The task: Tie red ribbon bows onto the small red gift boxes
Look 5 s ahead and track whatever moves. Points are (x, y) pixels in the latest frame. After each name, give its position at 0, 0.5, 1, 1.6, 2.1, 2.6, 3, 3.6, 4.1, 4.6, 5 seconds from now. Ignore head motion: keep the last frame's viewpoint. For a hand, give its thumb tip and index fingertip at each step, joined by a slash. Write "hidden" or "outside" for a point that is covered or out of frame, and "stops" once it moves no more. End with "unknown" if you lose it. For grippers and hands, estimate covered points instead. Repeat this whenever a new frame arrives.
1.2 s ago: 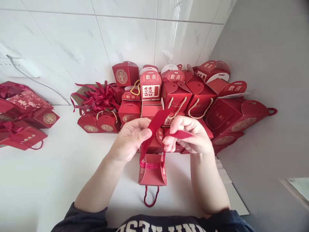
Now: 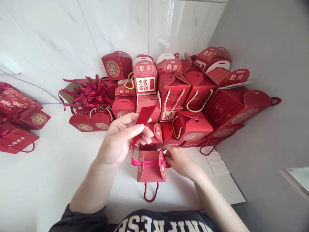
small red gift box with dark red cord handles: (152, 166) (151, 166) (151, 162) (150, 162) (150, 164) (156, 169) (156, 169) (158, 171) (162, 171) stops
red satin ribbon: (143, 158) (153, 154) (146, 130) (146, 130) (155, 133) (167, 150) (170, 147) (175, 139) (164, 144) (164, 130) (164, 147)
left hand: (144, 125)/(147, 123) (143, 114)/(146, 110) (147, 115)/(148, 115) (151, 118)/(153, 118) (161, 144)/(161, 126) (154, 184)/(165, 161) (159, 182)/(165, 162) (157, 174)/(162, 168) (164, 169)/(166, 169) stops
right hand: (169, 157)/(161, 154) (168, 109)/(166, 109) (150, 124)/(149, 127) (152, 123)/(152, 121) (163, 121)/(163, 127) (182, 138)/(180, 137) (184, 130)/(183, 140) (192, 116)/(191, 122) (172, 127)/(176, 138) (176, 117)/(176, 106) (172, 165)/(167, 161)

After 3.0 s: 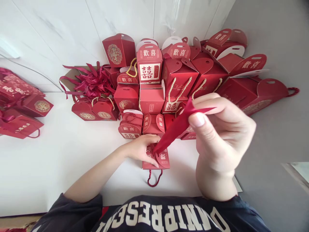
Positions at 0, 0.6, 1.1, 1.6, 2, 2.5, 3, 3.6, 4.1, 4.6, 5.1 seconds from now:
small red gift box with dark red cord handles: (156, 158) (159, 159) (163, 160) (163, 159) (162, 159) (163, 159) (161, 160) (162, 156) (151, 157) stops
red satin ribbon: (175, 131) (180, 124) (168, 128) (166, 121) (165, 138) (168, 140) (168, 144) (164, 145) (147, 150) (149, 151) (150, 151)
left hand: (160, 170)/(165, 151) (157, 162)/(162, 157) (164, 158)/(167, 158) (164, 159)/(167, 156) (164, 158)/(165, 157) (164, 158)/(166, 157) (165, 152)/(164, 156) (160, 154)/(155, 156) (153, 153)/(151, 154) (152, 152)/(154, 152) (153, 152)/(155, 151)
right hand: (191, 113)/(190, 124) (201, 99)/(199, 106) (178, 110)/(182, 121) (180, 105)/(180, 93) (173, 155)/(168, 150) (169, 143)/(170, 146) (172, 157)/(174, 157) (137, 158)/(136, 164) (151, 147)/(155, 145) (157, 159)/(160, 163) (158, 165)/(158, 168)

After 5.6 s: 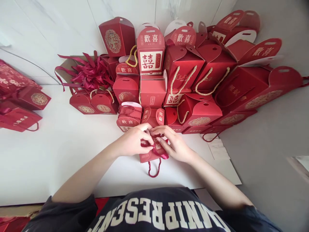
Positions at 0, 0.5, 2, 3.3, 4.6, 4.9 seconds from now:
small red gift box with dark red cord handles: (153, 150) (149, 148) (151, 153) (155, 155) stops
red satin ribbon: (157, 148) (157, 151) (159, 154) (165, 154) (166, 153) (163, 151)
left hand: (151, 146)/(154, 148) (149, 141)/(152, 140) (151, 146)/(154, 146) (152, 151)/(159, 150) stops
right hand: (159, 139)/(154, 136) (156, 141)/(151, 139) (159, 146)/(159, 144) (170, 144)/(172, 161) (165, 141)/(165, 149) (163, 157)/(159, 149)

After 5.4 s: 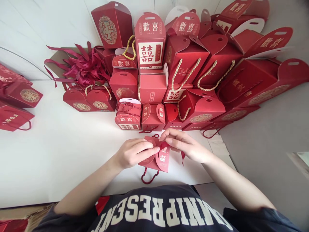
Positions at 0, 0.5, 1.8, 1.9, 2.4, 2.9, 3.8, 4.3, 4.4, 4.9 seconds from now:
small red gift box with dark red cord handles: (155, 155) (155, 154) (154, 156) (155, 157) (155, 157) (155, 154) (151, 148) stops
red satin ribbon: (163, 146) (157, 149) (155, 153) (156, 153) (155, 153) (155, 151) (150, 146) stops
left hand: (152, 150)/(158, 149) (153, 154)/(147, 153) (151, 158)/(136, 157) (151, 157)/(135, 156) (148, 157)/(135, 154) (144, 153)/(129, 151) (142, 143)/(135, 149) (142, 147)/(135, 153) (142, 146)/(136, 152) (130, 158)/(130, 161)
right hand: (165, 142)/(163, 145) (165, 146)/(162, 145) (163, 154)/(173, 157) (161, 155)/(173, 156) (163, 150)/(173, 157) (168, 148)/(176, 156) (163, 151)/(172, 156) (164, 143)/(169, 150) (163, 146)/(170, 151) (162, 140)/(168, 146)

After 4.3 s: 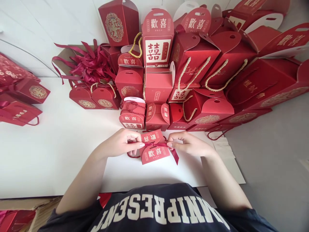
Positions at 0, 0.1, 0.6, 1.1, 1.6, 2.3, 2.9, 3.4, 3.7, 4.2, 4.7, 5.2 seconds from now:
left hand: (145, 146)/(139, 151) (146, 145)/(139, 151) (133, 157)/(133, 160) (155, 145)/(155, 148) (155, 148)/(154, 145) (156, 146)/(150, 142) (154, 139)/(147, 144) (149, 145)/(150, 143) (149, 143)/(154, 143) (149, 143)/(152, 146) (148, 141)/(142, 144) (148, 145)/(145, 147)
right hand: (168, 143)/(173, 150) (167, 146)/(173, 151) (166, 140)/(172, 145) (174, 146)/(173, 151) (159, 148)/(150, 146) (158, 139)/(158, 141) (159, 146)/(156, 148) (159, 147)/(155, 149) (160, 146)/(156, 148) (158, 143)/(153, 140) (158, 144)/(157, 145) (161, 139)/(162, 142)

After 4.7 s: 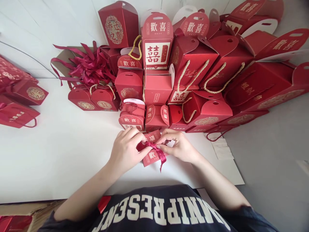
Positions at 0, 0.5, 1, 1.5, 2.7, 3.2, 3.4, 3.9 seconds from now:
red satin ribbon: (153, 146) (154, 146) (152, 145) (151, 146) (143, 150) (145, 149) (146, 150) (150, 145)
left hand: (148, 143)/(142, 146) (148, 147)/(145, 149) (139, 146)/(138, 146) (130, 146)/(140, 152) (129, 143)/(135, 151) (134, 144)/(141, 145) (139, 147)/(139, 150) (147, 136)/(140, 145)
right hand: (158, 146)/(157, 147) (161, 141)/(162, 144) (168, 139)/(168, 143) (164, 142)/(163, 141) (158, 155)/(156, 153) (160, 154)/(162, 152) (162, 149)/(166, 154) (167, 142)/(168, 146)

